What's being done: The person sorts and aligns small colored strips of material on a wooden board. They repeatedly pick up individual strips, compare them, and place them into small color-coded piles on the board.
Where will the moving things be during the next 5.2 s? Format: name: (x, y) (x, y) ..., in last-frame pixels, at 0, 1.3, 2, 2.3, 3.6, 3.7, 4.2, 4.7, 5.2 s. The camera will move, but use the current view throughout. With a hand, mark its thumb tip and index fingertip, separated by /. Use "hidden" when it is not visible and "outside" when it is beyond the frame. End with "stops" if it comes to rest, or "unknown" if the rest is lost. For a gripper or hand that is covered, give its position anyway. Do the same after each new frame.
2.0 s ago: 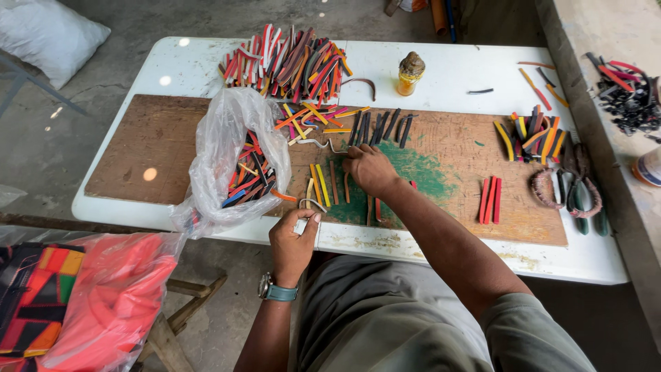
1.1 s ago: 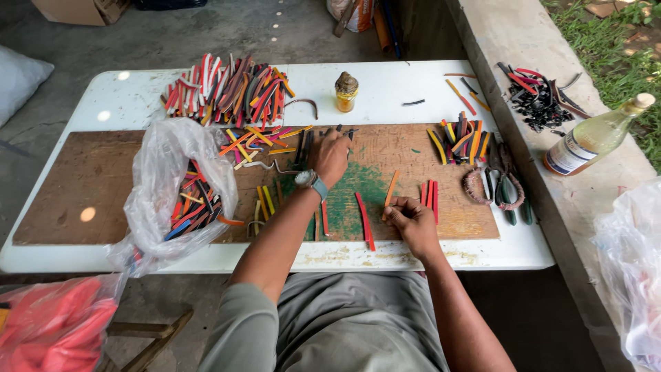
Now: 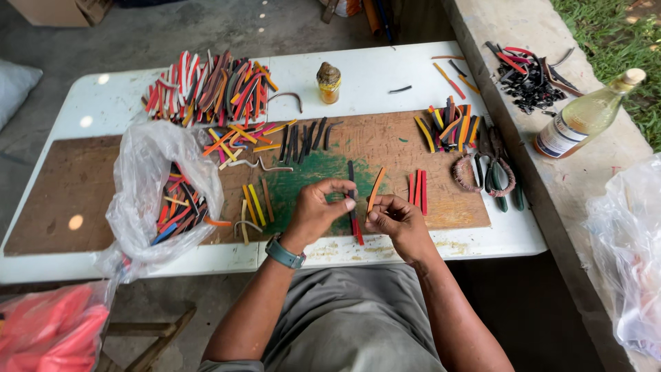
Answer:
orange strip: (376, 190) (346, 213) (340, 228) (339, 228) (341, 241) (340, 240) (335, 249) (338, 257) (336, 258)
black strip: (351, 184) (330, 215) (330, 228) (330, 229) (335, 242) (334, 241) (329, 250) (332, 258) (330, 259)
left hand: (352, 203)/(355, 189) (335, 238)/(338, 208) (330, 238)/(334, 221) (331, 238)/(331, 224) (333, 235)/(330, 216) stops
right hand: (373, 214)/(369, 204) (349, 240)/(346, 223) (345, 242)/(343, 236) (345, 239)/(344, 239) (347, 235)/(346, 235) (347, 236)/(345, 235) (344, 240)/(346, 237) (347, 234)/(345, 231) (346, 234)/(344, 231)

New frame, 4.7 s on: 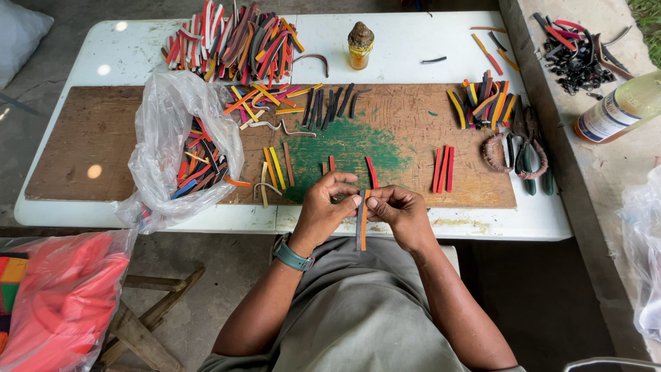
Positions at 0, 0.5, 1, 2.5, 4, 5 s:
orange strip: (365, 220) (362, 221) (367, 224) (376, 193) (485, 105) (485, 105)
black strip: (359, 220) (357, 221) (363, 224) (371, 193) (481, 105) (481, 105)
black strip: (353, 105) (353, 105) (353, 105) (353, 105) (342, 137) (277, 212)
left hand: (359, 199)/(355, 180) (359, 197)/(353, 183) (363, 197)/(358, 179) (370, 197)/(359, 181) (306, 205)/(310, 203) (277, 203)/(273, 197)
right hand: (373, 201)/(369, 198) (371, 201)/(369, 198) (373, 200)/(371, 200) (377, 204)/(375, 197) (360, 161)/(342, 150) (288, 178)/(276, 174)

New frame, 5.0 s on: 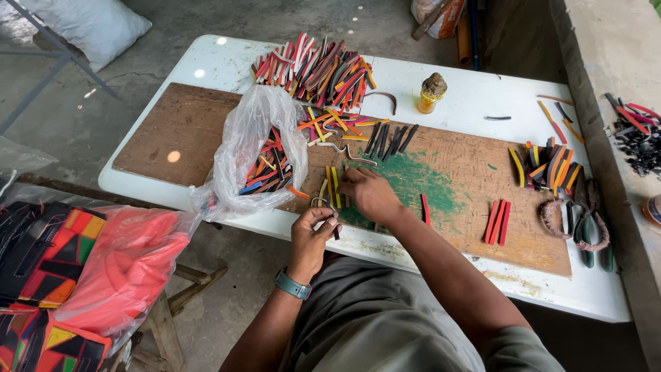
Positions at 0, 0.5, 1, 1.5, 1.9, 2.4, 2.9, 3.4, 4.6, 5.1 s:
black strip: (336, 226) (329, 224) (381, 223) (400, 224) (401, 224) (398, 214) (402, 218) (400, 220) (401, 233) (399, 238)
yellow strip: (336, 187) (335, 179) (398, 206) (400, 220) (400, 220) (396, 213) (403, 217) (405, 219) (409, 234) (408, 238)
left hand: (335, 219)/(332, 212) (333, 223)/(330, 206) (382, 228)/(384, 199) (398, 234)/(409, 199) (398, 235)/(409, 200) (398, 232)/(406, 194) (399, 235)/(409, 198) (402, 220)/(407, 204) (408, 226)/(409, 216) (409, 229)/(410, 221)
right hand: (351, 197)/(340, 191) (356, 177)/(344, 169) (402, 212)/(396, 196) (409, 225)/(405, 205) (408, 227)/(404, 206) (405, 235)/(405, 214) (407, 232)/(406, 221) (412, 230)/(410, 224) (417, 227)/(415, 227) (416, 229)/(415, 229)

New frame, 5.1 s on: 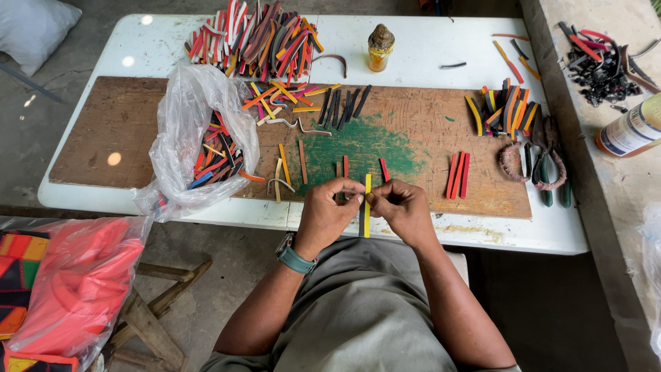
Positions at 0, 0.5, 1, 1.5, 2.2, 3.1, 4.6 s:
black strip: (362, 207) (367, 216) (367, 219) (417, 183) (482, 137) stops
yellow strip: (368, 206) (372, 216) (373, 219) (468, 145) (487, 137) stops
black strip: (362, 101) (362, 101) (362, 101) (362, 101) (368, 93) (268, 192) (337, 185)
brown strip: (303, 162) (303, 162) (303, 162) (303, 162) (303, 162) (303, 162) (349, 187)
left hand: (362, 197)/(362, 190) (365, 189)/(368, 188) (370, 193)/(369, 190) (380, 197)/(376, 178) (314, 178)/(308, 171) (287, 202)/(275, 196) (338, 208)/(345, 177)
right hand: (372, 196)/(373, 196) (380, 192)/(376, 190) (380, 193)/(379, 193) (481, 126)/(477, 121) (362, 108)/(365, 107) (318, 178)/(320, 175) (353, 215)/(348, 200)

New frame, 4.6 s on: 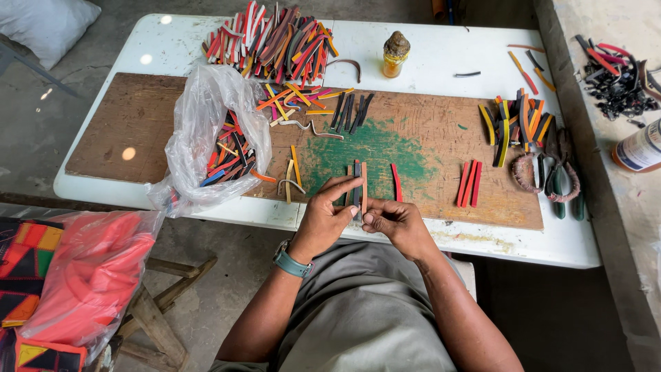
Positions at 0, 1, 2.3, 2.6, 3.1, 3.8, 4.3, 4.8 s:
black strip: (357, 186) (366, 188) (366, 202) (368, 203) (368, 198) (367, 202) (371, 207) (369, 215)
brown strip: (365, 188) (366, 189) (381, 203) (368, 196) (370, 197) (368, 202) (370, 206) (369, 216)
left hand: (354, 209)/(363, 178) (359, 214)/(368, 178) (359, 209)/(359, 179) (361, 213)/(364, 184) (362, 214)/(365, 188) (359, 211)/(367, 191) (364, 202)/(366, 193) (366, 206)/(360, 179)
right hand: (368, 216)/(362, 202) (368, 217)/(366, 207) (379, 213)/(377, 211) (376, 211)/(374, 210) (374, 210)/(374, 212) (379, 208)/(374, 205) stops

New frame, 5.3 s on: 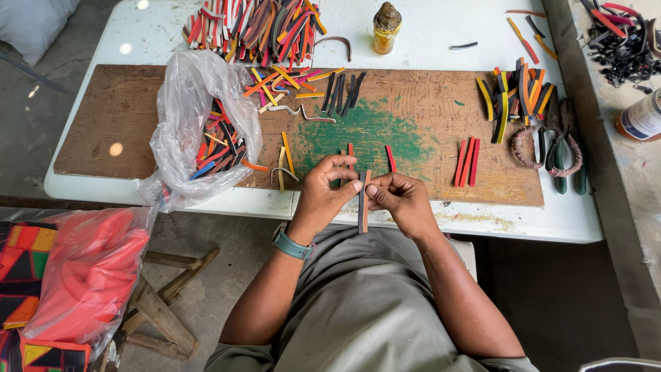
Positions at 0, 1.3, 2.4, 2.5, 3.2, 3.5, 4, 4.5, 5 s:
black strip: (362, 202) (360, 208) (366, 206) (364, 203) (370, 184) (379, 178) (375, 188) (540, 80) hidden
brown strip: (367, 202) (365, 208) (372, 206) (369, 203) (374, 184) (385, 178) (381, 188) (547, 81) hidden
left hand: (358, 186)/(354, 162) (361, 183)/(356, 162) (365, 189)/(352, 175) (366, 187)/(352, 174) (368, 182)/(356, 164) (372, 195)/(363, 173) (348, 178)/(344, 170) (336, 190)/(331, 184) (330, 194)/(325, 189)
right hand: (372, 188)/(369, 187) (373, 185)/(371, 182) (375, 187)/(382, 177) (374, 184)/(382, 177) (377, 193)/(384, 171) (383, 193)/(389, 171) (384, 199)/(388, 175) (540, 92)/(545, 82) (505, 117)/(516, 92)

